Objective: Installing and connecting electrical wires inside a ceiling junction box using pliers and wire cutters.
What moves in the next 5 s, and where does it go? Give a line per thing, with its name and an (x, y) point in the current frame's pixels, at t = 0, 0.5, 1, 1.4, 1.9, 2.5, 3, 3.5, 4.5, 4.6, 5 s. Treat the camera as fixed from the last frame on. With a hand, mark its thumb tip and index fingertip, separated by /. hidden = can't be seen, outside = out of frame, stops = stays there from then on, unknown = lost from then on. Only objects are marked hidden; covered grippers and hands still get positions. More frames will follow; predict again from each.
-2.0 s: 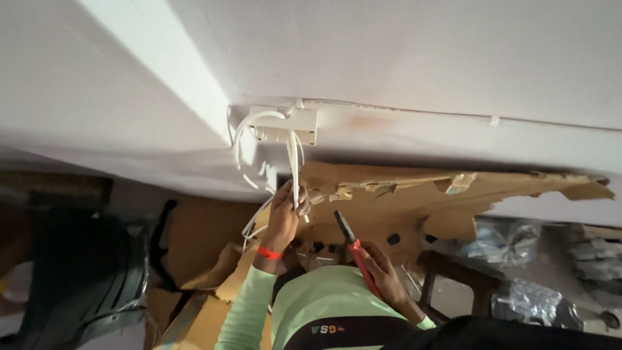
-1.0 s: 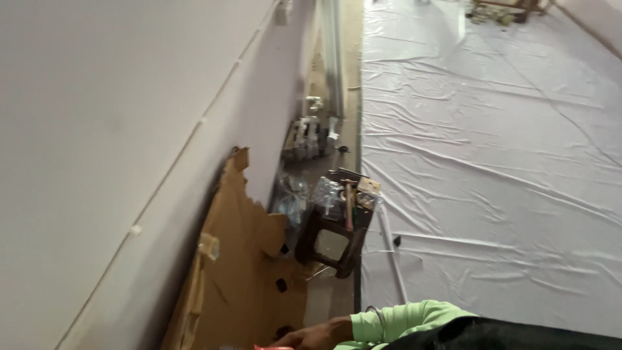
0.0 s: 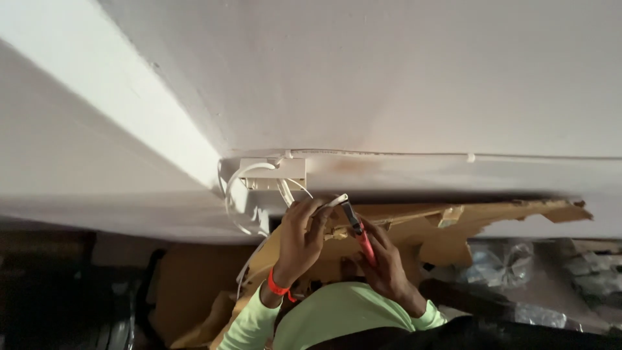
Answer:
red-handled pliers: (362, 234) (379, 216) (376, 227) (380, 223) (381, 228) (355, 236) (340, 240) (349, 238) (375, 231) (381, 232) (392, 240)
white electrical cable: (291, 200) (319, 184) (312, 182) (304, 188) (295, 190) (294, 192) (302, 193) (325, 199) (305, 200) (309, 198) (318, 193)
left hand: (327, 208)/(333, 201) (348, 191)/(357, 174) (339, 204)/(349, 188) (333, 206)/(344, 191) (322, 213)/(337, 198) (305, 217)/(306, 203) (302, 219)/(302, 207) (295, 214)/(301, 211) (311, 218)/(313, 223) (318, 216)/(321, 219) (336, 213)/(337, 213)
right hand: (356, 255)/(354, 225) (380, 235)/(376, 211) (382, 246)/(372, 221) (387, 246)/(384, 217) (408, 253)/(391, 229) (374, 254)/(356, 233) (355, 235)/(344, 250) unknown

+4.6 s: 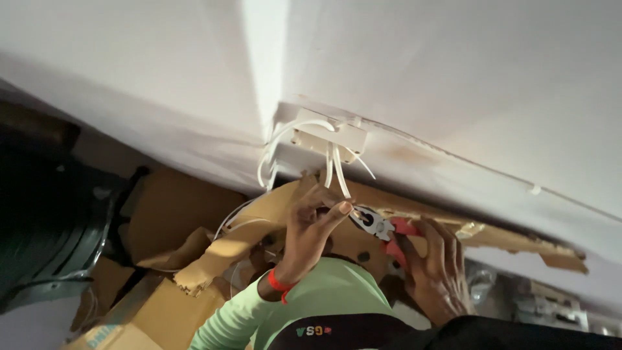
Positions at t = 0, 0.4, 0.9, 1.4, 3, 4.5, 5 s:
red-handled pliers: (396, 236) (404, 248) (403, 258) (382, 248) (385, 263) hidden hidden
white electrical cable: (342, 183) (354, 180) (355, 178) (345, 168) (356, 190) (363, 166) (357, 162)
left hand: (348, 206)/(348, 209) (367, 208)/(367, 209) (378, 209)/(370, 215) (364, 195)/(353, 204) (367, 213)/(359, 216) (358, 181)/(356, 183) (353, 176)/(347, 178)
right hand: (400, 256)/(398, 234) (413, 278)/(418, 259) (399, 282)/(411, 264) (377, 271)/(378, 261) (387, 288)/(392, 260) unknown

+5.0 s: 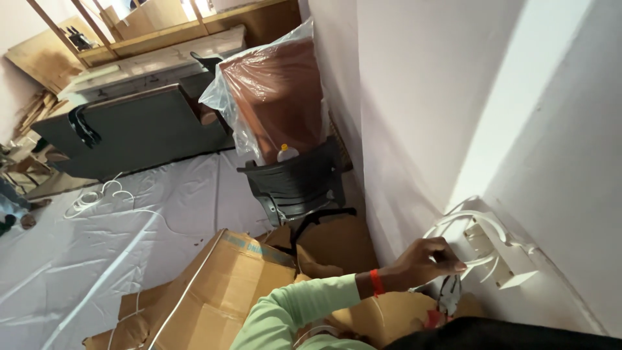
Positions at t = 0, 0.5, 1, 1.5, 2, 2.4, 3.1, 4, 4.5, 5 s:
red-handled pliers: hidden hidden (434, 322) (439, 315) (441, 321) (430, 324) (418, 310) outside outside outside
white electrical cable: (476, 262) (441, 261) (442, 245) (439, 235) (437, 231) (442, 239) (438, 262) (460, 258) (466, 261) (469, 258)
left hand: (461, 269)/(455, 269) (415, 254)/(420, 255) (420, 253)/(430, 256) (420, 249)/(427, 251) (424, 252)/(420, 252) (428, 257)/(420, 257) (414, 247)/(419, 254) (456, 293)/(455, 293) (456, 294)/(461, 295) (457, 297)/(464, 297)

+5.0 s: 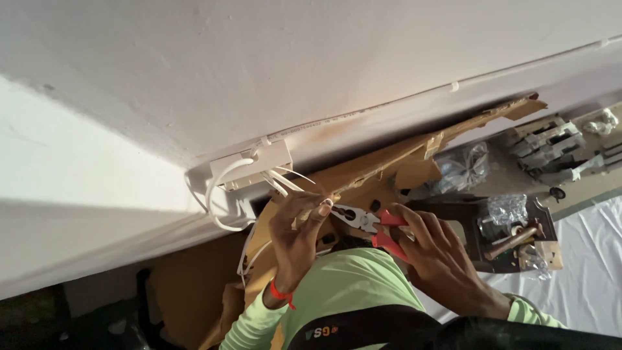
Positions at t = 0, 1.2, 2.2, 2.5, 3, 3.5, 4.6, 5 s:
red-handled pliers: (382, 227) (358, 230) (380, 220) (383, 221) (380, 227) (379, 232) (374, 230) (366, 232)
white electrical cable: (291, 186) (279, 194) (299, 181) (298, 180) (295, 182) stops
left hand: (326, 207)/(326, 200) (300, 215)/(303, 207) (329, 200)/(329, 191) (332, 201)/(333, 191) (329, 206)/(332, 194) (331, 206)/(332, 194) (326, 201)/(327, 191) (321, 201)/(326, 193)
right hand: (402, 256)/(395, 231) (379, 256)/(361, 229) (398, 247)/(396, 229) (396, 248)/(393, 228) (408, 255)/(391, 226) (401, 261)/(394, 237) (392, 255)/(383, 224) (379, 256)/(371, 245)

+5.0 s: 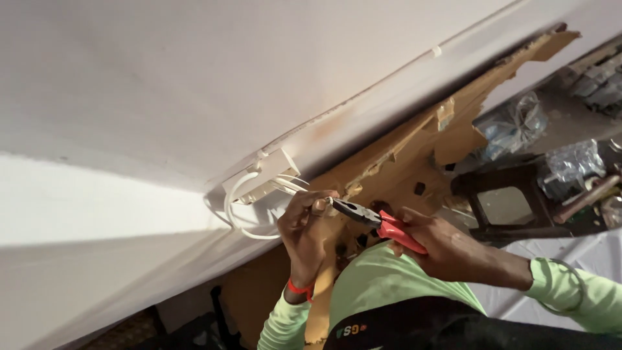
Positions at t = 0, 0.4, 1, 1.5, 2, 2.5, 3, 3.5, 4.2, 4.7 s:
red-handled pliers: (384, 224) (381, 211) (386, 208) (364, 219) (346, 208) (335, 216) (349, 201) (357, 211) (357, 216) (359, 219)
white electrical cable: (294, 188) (287, 189) (296, 185) (285, 191) (281, 186) (287, 188) (291, 191) (287, 194) stops
left hand: (325, 202)/(329, 194) (325, 195)/(325, 190) (328, 194)/(332, 187) (302, 202)/(309, 200) (281, 202)/(290, 197) (282, 210)/(285, 207) (293, 213)/(290, 207) (297, 219)/(294, 210) (293, 217)/(298, 212) (300, 216)/(297, 210)
right hand: (400, 247)/(392, 236) (402, 234)/(388, 209) (415, 232)/(387, 214) (386, 244)/(363, 224) (369, 221)/(358, 225) (364, 221)/(362, 232) (373, 218)/(344, 199) (388, 223)/(370, 200) (388, 235)/(374, 217) (391, 240)/(375, 214)

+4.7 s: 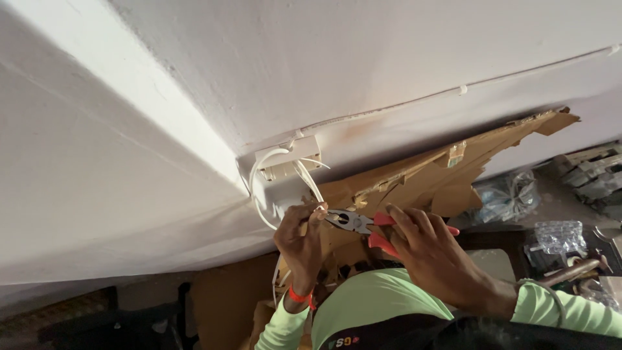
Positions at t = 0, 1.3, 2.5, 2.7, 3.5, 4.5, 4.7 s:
red-handled pliers: (376, 228) (380, 231) (345, 224) (352, 216) (354, 213) (366, 213) (370, 199)
left hand: (322, 211)/(320, 204) (327, 211)/(326, 205) (285, 201)/(294, 196) (289, 197)/(298, 192) (309, 204)/(310, 211) (313, 215)/(311, 209) (328, 215)/(326, 212)
right hand: (404, 255)/(394, 227) (410, 255)/(400, 234) (368, 243)/(359, 247) (379, 222)/(372, 237) (373, 227)/(356, 216) (380, 244)/(353, 216) (369, 228)/(353, 206)

